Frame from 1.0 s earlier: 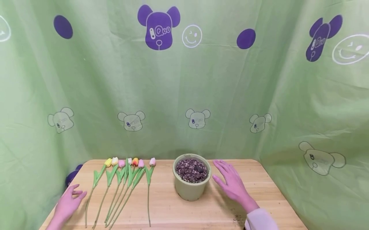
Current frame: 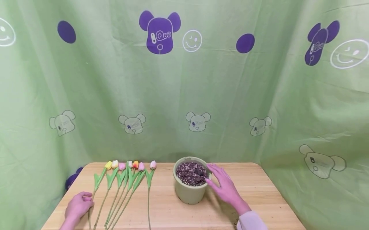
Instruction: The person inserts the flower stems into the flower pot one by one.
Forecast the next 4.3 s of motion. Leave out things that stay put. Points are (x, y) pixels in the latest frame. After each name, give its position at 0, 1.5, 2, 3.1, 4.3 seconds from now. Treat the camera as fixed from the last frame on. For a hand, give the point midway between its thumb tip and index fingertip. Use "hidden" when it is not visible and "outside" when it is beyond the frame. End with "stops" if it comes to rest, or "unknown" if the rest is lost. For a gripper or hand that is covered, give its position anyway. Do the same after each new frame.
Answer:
yellow tulip: (95, 188) (98, 182) (103, 175) (138, 160) (173, 141)
left hand: (104, 197) (104, 193) (112, 186) (148, 172) (184, 153)

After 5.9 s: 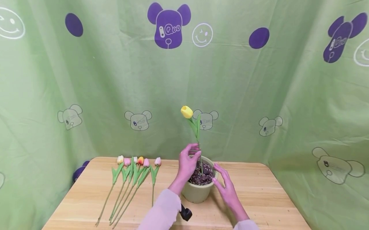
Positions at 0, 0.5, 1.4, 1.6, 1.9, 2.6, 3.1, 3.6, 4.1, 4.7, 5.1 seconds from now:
yellow tulip: (198, 139) (201, 141) (209, 144) (209, 144) (211, 145) (214, 147) (215, 148) (216, 149) (216, 150) (215, 148) (221, 148)
left hand: (209, 148) (213, 149) (217, 153) (218, 153) (219, 156) (219, 158) stops

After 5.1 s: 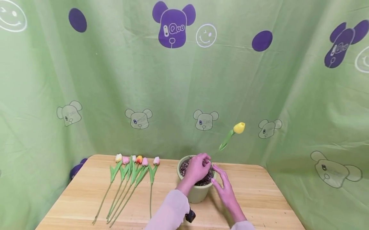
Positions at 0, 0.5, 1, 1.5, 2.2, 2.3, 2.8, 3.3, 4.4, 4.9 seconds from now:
left hand: (219, 161) (219, 160) (218, 158) (200, 155) (148, 165) (139, 168) (111, 184) (112, 190) (115, 196) (118, 195)

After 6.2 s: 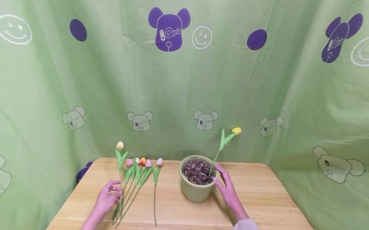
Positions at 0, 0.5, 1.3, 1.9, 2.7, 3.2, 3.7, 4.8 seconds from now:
cream white tulip: (120, 169) (130, 166) (150, 157) (169, 141) (193, 131) (191, 131) (193, 132) (198, 139)
green flower pot with soil: (198, 180) (198, 180) (198, 180) (198, 180) (199, 179) (196, 182) (193, 186) (192, 186)
left hand: (131, 185) (141, 182) (161, 175) (180, 162) (204, 150) (203, 149) (205, 151) (207, 156)
right hand: (223, 170) (223, 170) (223, 171) (223, 170) (223, 170) (221, 172) (217, 176) (217, 176)

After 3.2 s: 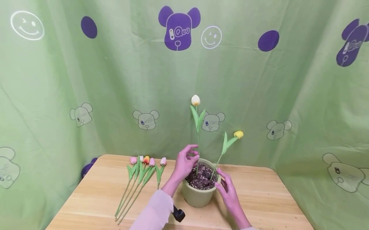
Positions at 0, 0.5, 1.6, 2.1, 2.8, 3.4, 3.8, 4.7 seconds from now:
cream white tulip: (198, 132) (200, 133) (205, 141) (208, 145) (211, 149) (211, 147) (207, 146) (206, 152)
left hand: (208, 150) (210, 152) (212, 158) (212, 162) (212, 167) (213, 166) (212, 163) (211, 167)

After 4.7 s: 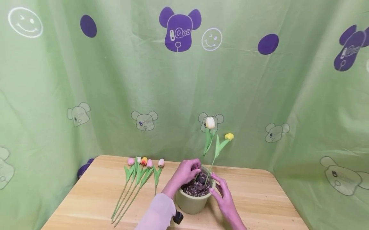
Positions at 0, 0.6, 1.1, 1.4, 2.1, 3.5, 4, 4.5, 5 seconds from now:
cream white tulip: (205, 153) (203, 150) (210, 150) stops
left hand: (209, 169) (208, 168) (208, 168) (208, 167) (192, 158) (132, 185) (133, 189) (132, 191) (130, 192)

